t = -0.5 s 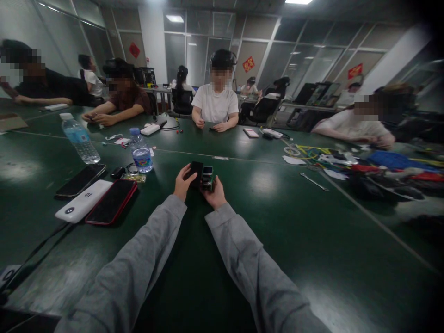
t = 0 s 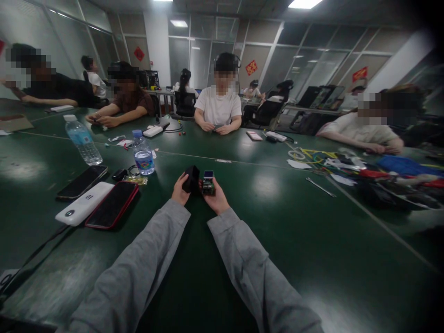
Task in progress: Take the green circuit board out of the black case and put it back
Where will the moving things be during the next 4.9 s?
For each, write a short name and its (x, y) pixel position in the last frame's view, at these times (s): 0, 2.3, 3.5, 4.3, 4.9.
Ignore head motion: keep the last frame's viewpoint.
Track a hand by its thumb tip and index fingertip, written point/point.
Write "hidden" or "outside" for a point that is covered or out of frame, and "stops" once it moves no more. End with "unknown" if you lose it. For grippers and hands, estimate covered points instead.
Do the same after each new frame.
black plastic case: (191, 179) (189, 183) (205, 182) (204, 180) (193, 175)
green circuit board with small screen: (208, 183) (195, 178) hidden hidden (207, 181)
left hand: (189, 174)/(188, 170) (186, 172)/(192, 172) (199, 177)/(200, 172) (206, 181)/(203, 173) (193, 175)/(192, 170)
right hand: (213, 177)/(206, 176) (191, 179)/(196, 169) unknown

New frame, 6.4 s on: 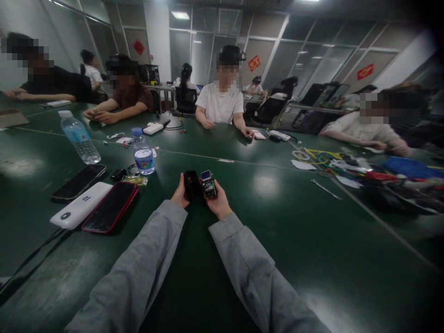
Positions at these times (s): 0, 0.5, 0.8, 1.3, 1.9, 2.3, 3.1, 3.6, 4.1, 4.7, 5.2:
black plastic case: (192, 185) (192, 186) (192, 187) (191, 187) (194, 187) (206, 185) (207, 184) (205, 184) (206, 182) (204, 181) (205, 178)
green circuit board with small screen: (209, 185) (204, 182) (200, 180) (193, 184) (196, 184) hidden hidden hidden hidden hidden hidden
left hand: (183, 173)/(196, 178) (184, 173)/(197, 178) (187, 174)/(199, 177) (186, 175)/(198, 178) (189, 174)/(196, 179) (199, 178)/(201, 173) (206, 184)/(203, 175) (210, 187)/(204, 174) (213, 191)/(202, 172) (208, 192)/(201, 171) (208, 190)/(203, 169)
right hand: (212, 181)/(205, 178) (205, 175)/(209, 168) (196, 182)/(204, 168) (190, 185)/(196, 172) (192, 186)/(199, 175) (211, 183)/(206, 180) (212, 183)/(207, 181) (212, 182)/(206, 181) (211, 182)/(206, 182) (211, 181)/(202, 183) (211, 181)/(205, 180)

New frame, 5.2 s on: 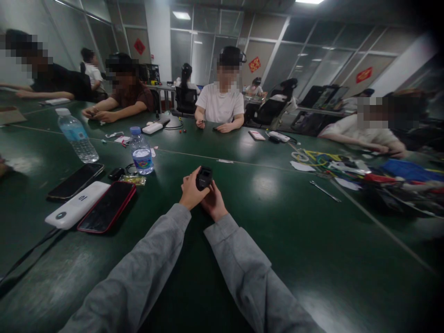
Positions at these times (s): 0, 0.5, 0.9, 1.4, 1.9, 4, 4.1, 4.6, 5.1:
black plastic case: (204, 178) (199, 177) (189, 181) (190, 181) (190, 182) hidden (191, 185) (192, 185) (202, 180)
green circuit board with small screen: hidden (211, 181) (218, 182) (216, 183) (212, 181) (193, 180) (194, 180) (195, 180) hidden
left hand: (207, 189)/(202, 168) (201, 180)/(193, 168) (182, 172)/(191, 176) stops
right hand: (210, 181)/(204, 179) (216, 179)/(212, 177) (223, 180)/(218, 178) (222, 180)/(217, 178) (218, 179)/(213, 176) (198, 181)/(198, 171) (202, 179)/(200, 172) (202, 179)/(200, 173) (207, 179)/(205, 177)

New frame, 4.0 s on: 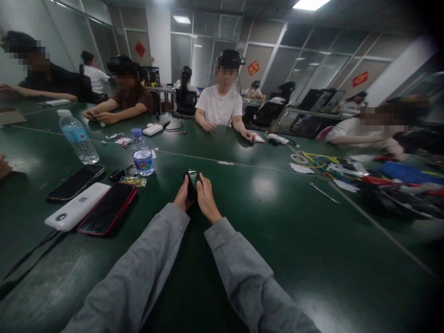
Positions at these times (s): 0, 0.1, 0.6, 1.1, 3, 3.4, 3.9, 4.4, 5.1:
black plastic case: hidden (192, 187) (192, 186) (203, 182) (191, 180) stops
green circuit board with small screen: (194, 182) (194, 182) (196, 182) hidden (211, 184) stops
right hand: (199, 182)/(199, 173) (203, 181)/(201, 173) (203, 181)/(201, 174) (208, 181)/(206, 179) (213, 183)/(207, 180) stops

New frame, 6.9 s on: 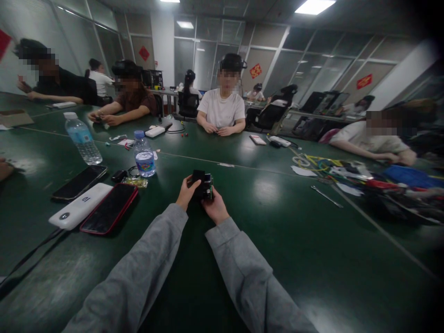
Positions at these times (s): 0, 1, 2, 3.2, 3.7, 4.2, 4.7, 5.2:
green circuit board with small screen: (208, 187) hidden hidden (194, 183) (195, 183) (196, 182) (202, 184) hidden

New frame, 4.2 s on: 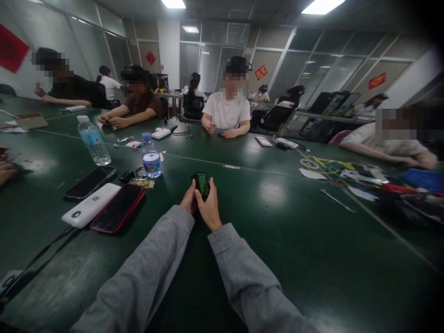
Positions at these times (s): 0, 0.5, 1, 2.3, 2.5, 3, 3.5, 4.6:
black plastic case: (200, 187) (203, 188) (207, 187) (198, 184) (193, 183) (191, 183) (191, 185) (201, 190)
green circuit board with small screen: (203, 184) (208, 185) hidden (221, 190) (222, 190) (221, 190) (218, 191) (209, 181)
right hand: (197, 191)/(211, 177) (204, 188)/(213, 177) (215, 185)/(212, 182) (225, 187)/(217, 183) (225, 187)/(218, 183) (225, 187)/(217, 183) (223, 187)/(217, 184) (208, 182)/(212, 174)

